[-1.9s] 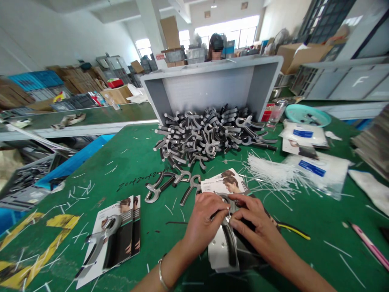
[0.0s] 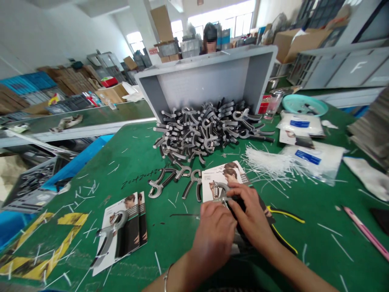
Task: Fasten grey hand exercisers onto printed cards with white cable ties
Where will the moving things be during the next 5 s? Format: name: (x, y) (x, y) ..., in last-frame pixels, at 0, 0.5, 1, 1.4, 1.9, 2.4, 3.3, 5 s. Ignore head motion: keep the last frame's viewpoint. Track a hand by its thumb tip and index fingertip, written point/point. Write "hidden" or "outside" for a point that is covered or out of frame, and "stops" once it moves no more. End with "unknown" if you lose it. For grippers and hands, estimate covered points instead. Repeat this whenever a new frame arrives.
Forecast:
grey hand exerciser: (224, 198) (221, 211) (221, 207) (222, 210) (222, 208) (222, 208) (218, 203) (222, 212)
printed card: (226, 203) (226, 214) (227, 211) (229, 215) (228, 214) (228, 214) (225, 208) (227, 220)
left hand: (233, 219)/(236, 224) (226, 245)/(206, 216) (216, 236)/(214, 236) (213, 232)/(220, 223) (217, 227)/(218, 225) (218, 229)/(220, 228) (213, 235)/(216, 242) (203, 229)/(206, 227)
right hand: (232, 200)/(228, 196) (235, 223)/(229, 219) (224, 231)/(226, 237) (232, 233)/(231, 236) (229, 229)/(232, 231) (226, 228)/(230, 232) (219, 231)/(219, 234) (275, 218)/(274, 212)

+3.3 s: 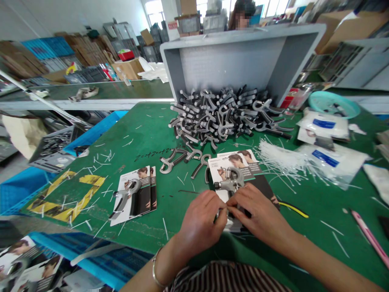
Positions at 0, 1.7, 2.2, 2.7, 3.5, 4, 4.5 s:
grey hand exerciser: (232, 183) (236, 191) (231, 189) (226, 191) (222, 190) (217, 191) (189, 170)
printed card: (238, 188) (240, 198) (234, 198) (227, 193) (224, 194) (219, 194) (201, 166)
yellow and black cutting pliers: (286, 206) (284, 206) (256, 191) (257, 191) (246, 209) (236, 217) (213, 222)
left hand: (224, 209)/(226, 215) (214, 203)/(218, 201) (219, 203)/(222, 205) (211, 202)/(203, 189) (212, 195)/(208, 185) (209, 193)/(210, 186) (196, 181)/(194, 168)
right hand: (229, 207)/(229, 210) (280, 208)/(279, 204) (244, 201)/(242, 193) (255, 206)/(241, 198) (259, 220)/(242, 224) (254, 236)/(245, 229) (233, 236)/(209, 237)

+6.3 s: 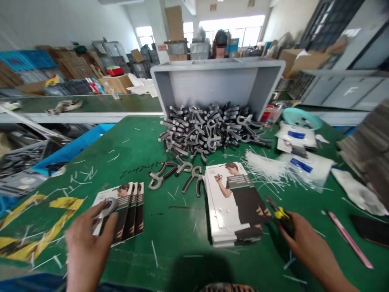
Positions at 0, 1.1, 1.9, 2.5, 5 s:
printed card: (114, 213) (106, 219) stops
yellow and black cutting pliers: (281, 216) (276, 222) stops
printed card: (234, 198) (234, 198) (234, 205) (225, 204) (204, 209)
left hand: (123, 217)/(114, 204) outside/(279, 288) (226, 222)/(236, 213) (208, 200)/(203, 191) unknown
right hand: (278, 226)/(284, 217) (283, 200)/(284, 204) (255, 200)/(251, 202) (244, 203)/(234, 200) (205, 203)/(199, 203)

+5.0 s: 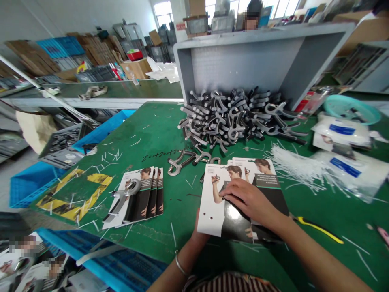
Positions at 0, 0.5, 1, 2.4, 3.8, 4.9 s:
printed card: (224, 203) (221, 201) (222, 200) (246, 209) (242, 207) (244, 210)
white cable tie: hidden hidden hidden (320, 192) (232, 188) (228, 189)
right hand: (226, 196)/(220, 196) (229, 196)/(220, 196) (223, 193)/(224, 195) (333, 196)/(326, 198) (220, 186)/(219, 187) (222, 189)/(216, 189)

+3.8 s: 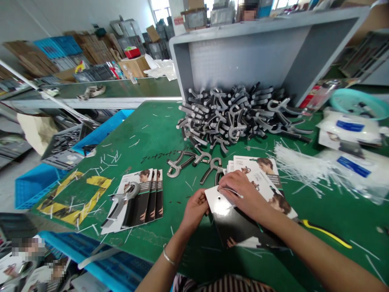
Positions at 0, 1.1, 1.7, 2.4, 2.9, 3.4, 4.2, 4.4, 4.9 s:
printed card: (244, 213) (246, 214) (244, 217) (244, 217) (243, 219) stops
white cable tie: (233, 192) (229, 198) hidden hidden hidden hidden (234, 227) (235, 227) hidden
left hand: (214, 199)/(213, 195) (221, 205)/(221, 198) (218, 205)/(220, 200) (220, 206)/(221, 200) (220, 210)/(221, 204) (220, 213)/(220, 207) (220, 213)/(220, 201) (221, 213)/(221, 205) (212, 210)/(211, 199)
right hand: (221, 190)/(220, 191) (222, 194)/(216, 194) (222, 206)/(220, 202) (220, 207)/(219, 202) (220, 211)/(218, 205) (220, 210)/(217, 208) (227, 198)/(220, 196) (227, 198)/(219, 196) (219, 216)/(217, 213)

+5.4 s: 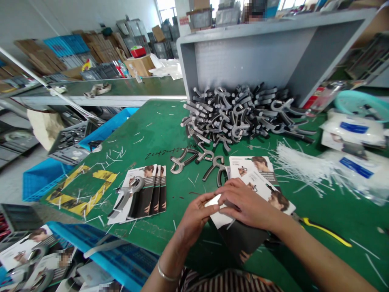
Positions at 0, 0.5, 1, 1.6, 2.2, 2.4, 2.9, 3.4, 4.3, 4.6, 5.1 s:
printed card: (245, 218) (246, 217) (251, 208) (248, 196) (248, 194) (251, 194) (250, 195) (250, 195) (254, 201) stops
grey hand exerciser: (216, 165) (216, 165) (216, 165) (216, 165) (205, 166) (190, 155) (257, 176) (261, 191) (254, 190) (256, 195) (266, 187)
white cable tie: hidden hidden hidden hidden (226, 194) (226, 194) (226, 194) (226, 194) (225, 204) stops
left hand: (219, 205)/(219, 194) (216, 202)/(218, 195) (217, 198)/(218, 195) (211, 175)/(208, 168) (200, 173)/(199, 172) (202, 164)/(201, 158) (209, 182)/(211, 178) (212, 194)/(211, 185) (232, 211)/(224, 200) (235, 214)/(225, 197) (235, 214)/(226, 198)
right hand: (222, 210)/(221, 206) (221, 209)/(222, 209) (245, 185)/(240, 176) (260, 184)/(253, 176) (279, 198)/(270, 190) (258, 189)/(260, 190) (274, 181)/(281, 183) (275, 203)/(281, 204) (263, 196)/(258, 181) (265, 198)/(258, 185) (278, 199)/(272, 183)

